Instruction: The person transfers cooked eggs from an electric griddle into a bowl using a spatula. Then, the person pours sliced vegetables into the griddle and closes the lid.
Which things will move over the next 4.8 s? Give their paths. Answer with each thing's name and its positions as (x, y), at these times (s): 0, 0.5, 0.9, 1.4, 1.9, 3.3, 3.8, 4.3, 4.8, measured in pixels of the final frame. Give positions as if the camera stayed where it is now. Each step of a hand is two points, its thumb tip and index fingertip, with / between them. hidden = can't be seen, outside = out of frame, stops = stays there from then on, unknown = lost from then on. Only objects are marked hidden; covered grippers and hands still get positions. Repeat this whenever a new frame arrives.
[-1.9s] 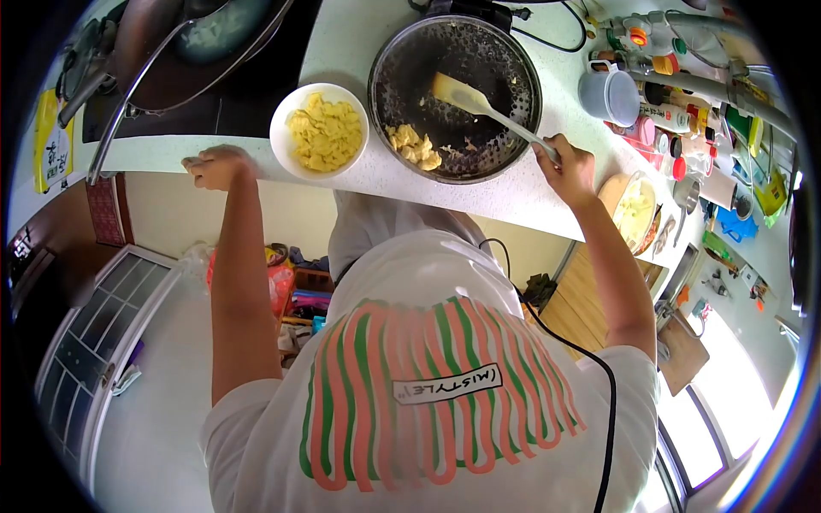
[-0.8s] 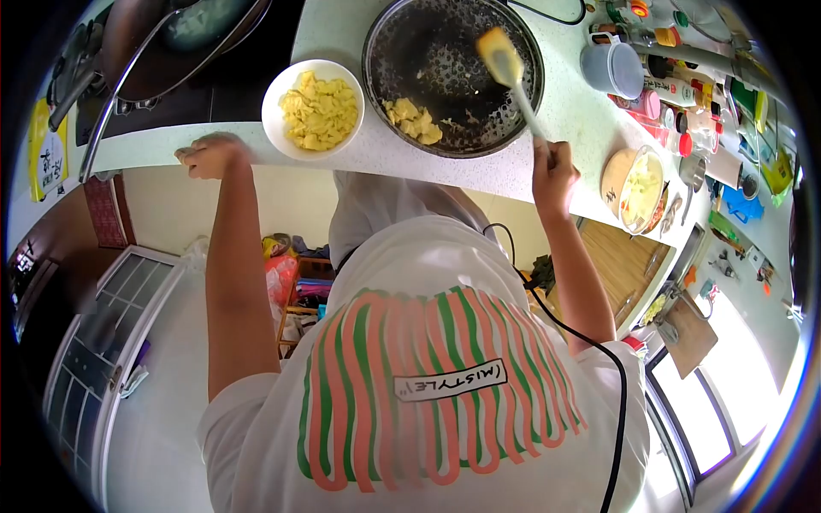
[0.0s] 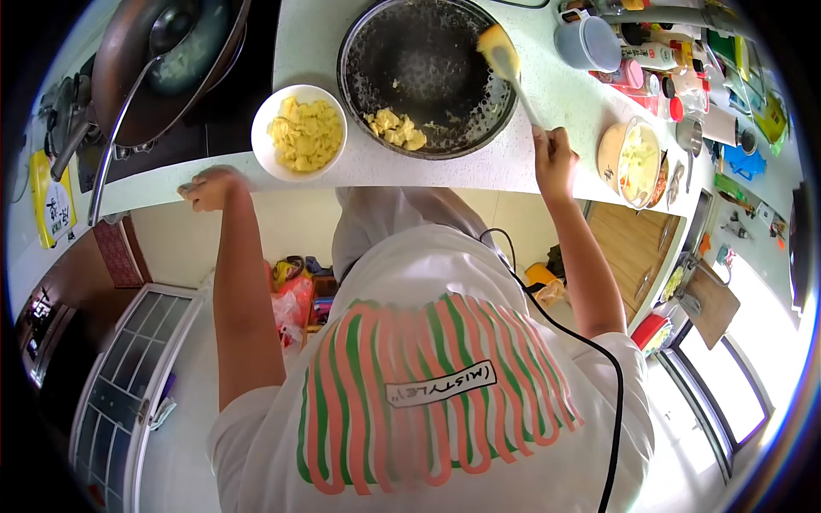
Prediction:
silicone spatula with yellow head and gray handle: (517, 86) (514, 119) (478, 158) (499, 141) (504, 126) (503, 122) (498, 135) (507, 119) (444, 144)
left hand: (194, 182)/(184, 191) (195, 181)/(184, 190) (194, 182)/(184, 189) (195, 181)/(184, 191) (195, 182)/(186, 192) (194, 181)/(186, 192) (194, 182)/(186, 193) (195, 181)/(188, 192) (305, 205)/(289, 204)
right hand: (536, 134)/(546, 145) (543, 159)/(553, 164) (510, 182)/(521, 184) (544, 151)/(565, 151) (551, 121)/(582, 115) (550, 117)/(583, 122) (542, 131)/(576, 137) (555, 141)/(575, 158) (482, 179)/(501, 191)

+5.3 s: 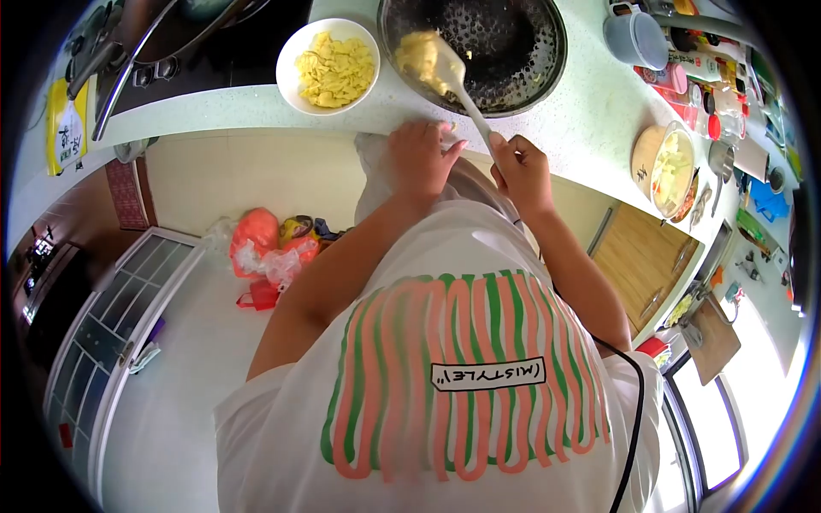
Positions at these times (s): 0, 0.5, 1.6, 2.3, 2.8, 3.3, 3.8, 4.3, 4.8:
silicone spatula with yellow head and gray handle: (462, 94) (517, 82) (428, 63) (571, 87) (465, 81) (432, 87) (435, 80) (446, 85) (439, 89)
scrambled eggs: (417, 56) (494, 37) (383, 20) (334, 68) (334, 68) (334, 68) (327, 63) (307, 63) (284, 27)
left hand: (459, 142)/(448, 131) (457, 134)/(454, 131) (315, 94)/(309, 83) (393, 104)/(387, 103) (350, 92)/(348, 81) (282, 80)/(274, 49) (294, 84)/(285, 64) (288, 90)/(282, 66) (374, 49)/(378, 30)
right hand: (494, 138)/(502, 165) (539, 132)/(541, 165) (463, 132)/(478, 142) (576, 139)/(581, 156) (480, 138)/(493, 150) (447, 140)/(457, 157) (438, 144)/(444, 163) (457, 142)/(466, 163) (465, 140)/(474, 163)

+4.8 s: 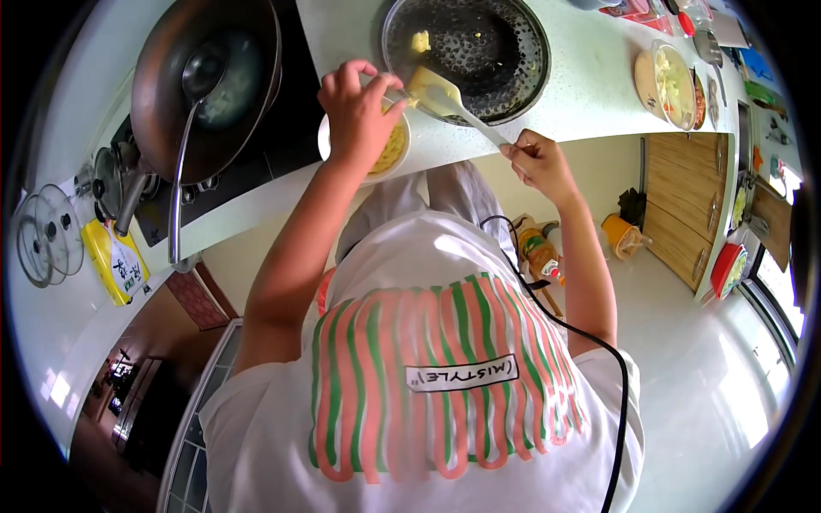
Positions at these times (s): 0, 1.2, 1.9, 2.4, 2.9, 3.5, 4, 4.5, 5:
silicone spatula with yellow head and gray handle: (464, 114) (478, 92) (442, 98) (437, 136) (556, 81) (514, 107) (497, 101) (508, 80) (528, 10)
scrambled eggs: (389, 147) (389, 147) (355, 134) (352, 135) (360, 129) (366, 130) stops
left hand: (400, 104)/(396, 88) (318, 155)/(315, 137) (328, 154)/(330, 143) (320, 152)/(326, 139) (334, 160)/(327, 139) (338, 162)/(328, 142) (308, 167)/(310, 154) (306, 192)/(304, 179) (336, 208)/(332, 199)
right hand: (504, 148)/(519, 163) (513, 144)/(524, 152) (473, 139)/(487, 155) (491, 168)/(504, 177) (562, 131)/(572, 146) (518, 156)/(526, 174) (527, 141)/(540, 156) (547, 106)/(566, 112) (563, 46)/(582, 56)

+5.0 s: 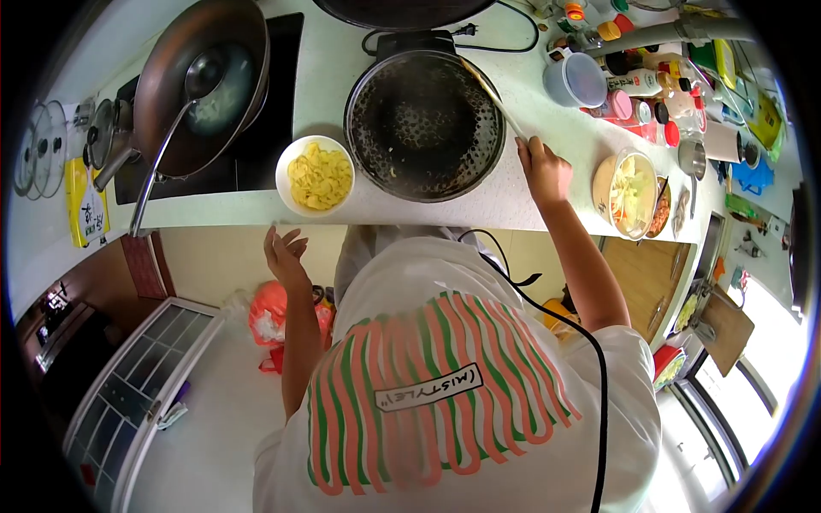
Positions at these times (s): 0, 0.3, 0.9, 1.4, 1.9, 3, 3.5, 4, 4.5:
silicone spatula with yellow head and gray handle: (495, 100) (485, 103) (448, 90) (444, 118) (467, 69) (478, 112) (477, 77) (469, 102) (453, 85)
left hand: (274, 236)/(275, 226) (283, 242)/(283, 233) (288, 253)/(288, 244) (289, 260)/(289, 251) (287, 267)/(287, 257) (285, 269)/(286, 260) (282, 268)/(283, 259) (278, 267)/(281, 258) (275, 268)/(277, 258)
right hand: (517, 142)/(533, 154) (516, 138)/(533, 147) (492, 108)/(503, 103) (494, 123)/(508, 115) (508, 83)/(527, 82) (516, 139)/(535, 142) (516, 103)/(536, 107) (513, 117)/(531, 118) (491, 117)/(513, 116)

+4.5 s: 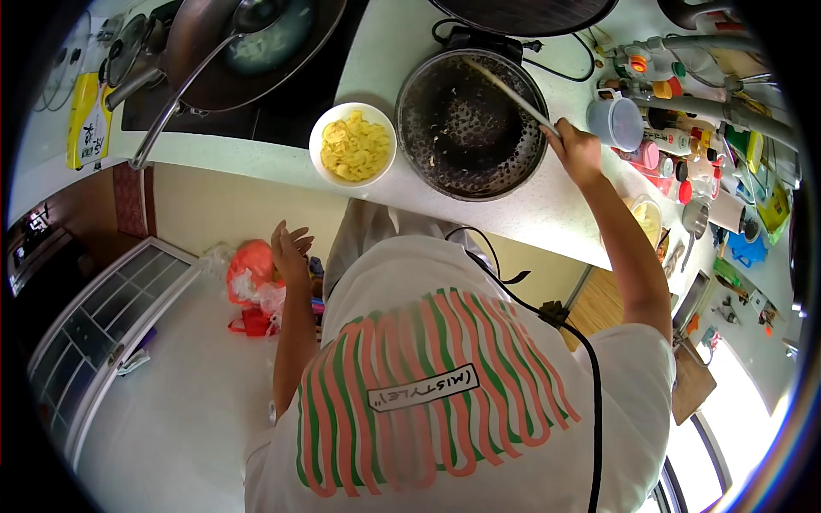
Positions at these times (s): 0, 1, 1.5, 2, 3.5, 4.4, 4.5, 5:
silicone spatula with yellow head and gray handle: (512, 95) (463, 140) (473, 99) (468, 157) (463, 190) (437, 185) (425, 186) (393, 203)
white bowl: (353, 145) (353, 145) (353, 145) (353, 145) (353, 145) (356, 170) stops
scrambled eggs: (355, 147) (355, 147) (355, 147) (355, 147) (356, 147) (354, 172) (353, 172) (348, 169)
left hand: (282, 230)/(285, 220) (284, 236)/(286, 228) (285, 240)/(285, 232) (286, 242)/(284, 233) (310, 171)/(307, 153) (325, 193)/(313, 163) stops
right hand: (540, 135)/(559, 140) (514, 150)/(531, 148) (524, 122)/(537, 122) (521, 158)/(532, 154) (491, 222)/(506, 232) (455, 222)/(466, 245) (446, 227)/(454, 248) (434, 256)/(422, 226)

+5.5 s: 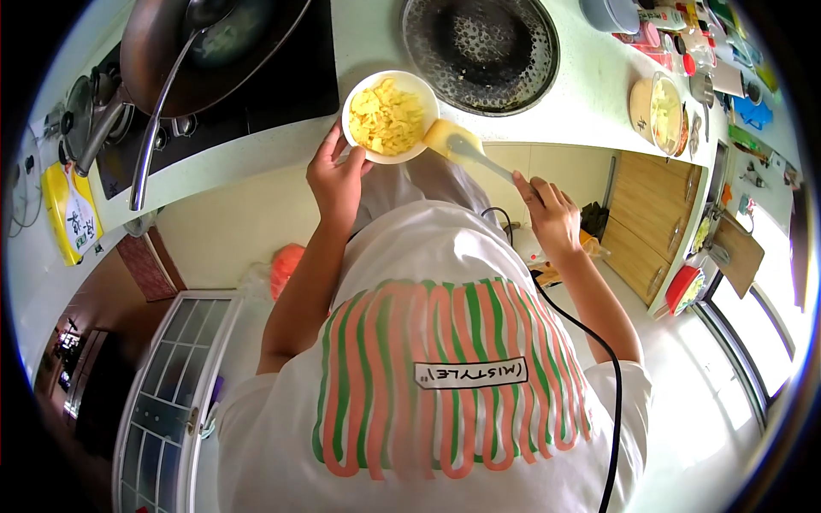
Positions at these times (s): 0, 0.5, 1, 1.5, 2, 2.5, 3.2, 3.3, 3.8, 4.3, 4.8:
silicone spatula with yellow head and gray handle: (481, 158) (441, 148) (472, 162) (546, 96) (531, 107) (497, 101) (472, 122) (490, 118) (510, 99) (497, 114) (471, 123)
right hand: (535, 204)/(517, 173) (484, 185)/(469, 172) (512, 193)/(503, 203) (571, 136)/(568, 145) (565, 127)/(574, 134) (534, 121)/(548, 142) (526, 148)/(518, 125) (546, 144)/(539, 124) (548, 124)/(547, 132) (541, 128)/(538, 151) (526, 149)/(519, 131)

